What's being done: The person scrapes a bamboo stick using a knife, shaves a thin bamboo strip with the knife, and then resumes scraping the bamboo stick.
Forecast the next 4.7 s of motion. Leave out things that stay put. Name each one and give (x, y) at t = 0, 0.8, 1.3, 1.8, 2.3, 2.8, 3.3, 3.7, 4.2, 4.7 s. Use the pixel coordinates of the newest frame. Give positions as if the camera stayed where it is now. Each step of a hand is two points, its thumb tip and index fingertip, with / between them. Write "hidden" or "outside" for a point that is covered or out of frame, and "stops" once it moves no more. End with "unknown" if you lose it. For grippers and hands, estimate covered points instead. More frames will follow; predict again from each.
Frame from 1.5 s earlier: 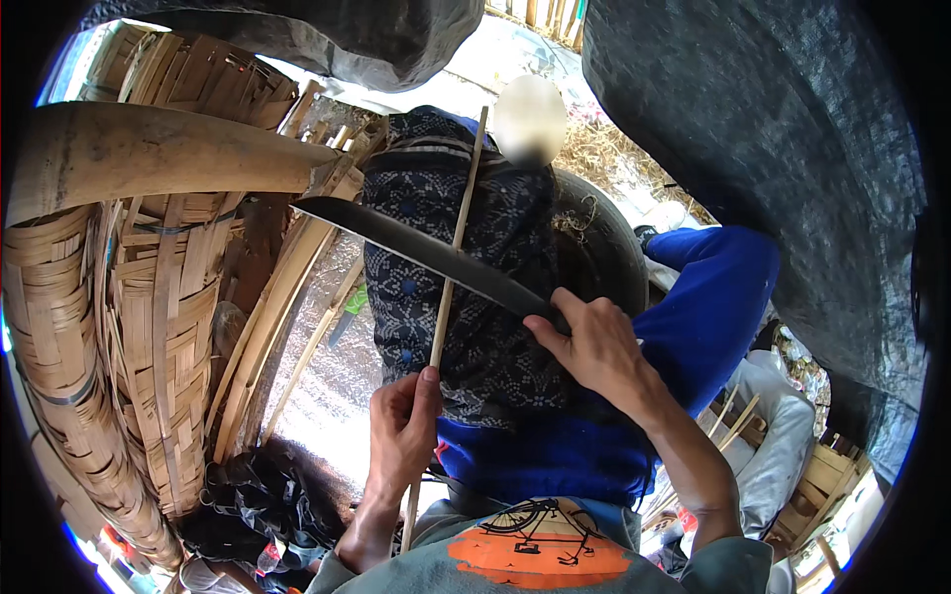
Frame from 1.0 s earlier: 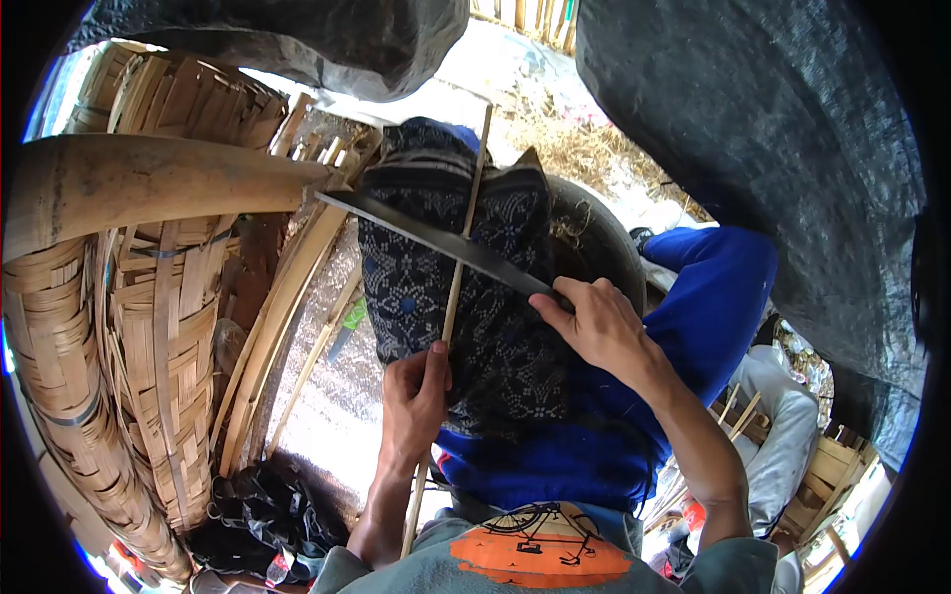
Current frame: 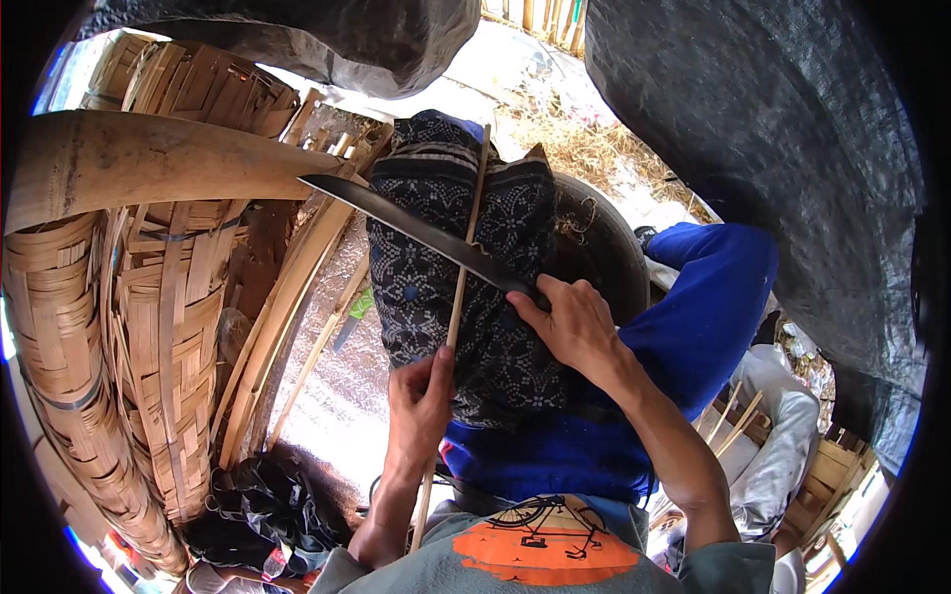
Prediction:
long dark-bladed knife: (441, 241) (464, 224) (466, 206) (515, 184) (520, 147) (534, 193) (480, 251) (479, 201) (462, 244) (467, 228)
thin bamboo stick: (453, 327) (453, 329) (445, 346) (441, 341) (486, 314) (463, 284) (470, 279) (469, 301) (454, 298) (450, 301)
left hand: (445, 353)/(452, 400) (445, 363)/(448, 407) (442, 375)/(442, 418) (437, 385)/(442, 430) (465, 385)/(470, 416) (461, 326)/(453, 358) (475, 295)/(457, 322) (460, 351)/(451, 391) (439, 323)/(450, 383) (442, 325)/(449, 373)
right hand: (511, 294)/(547, 305) (534, 284)/(561, 290) (530, 269)/(561, 293) (536, 249)/(557, 264) (501, 205)/(523, 223) (572, 255)/(586, 269) (562, 324)/(581, 332) (546, 279)/(565, 286) (548, 316)/(569, 317) (550, 303)/(569, 300)

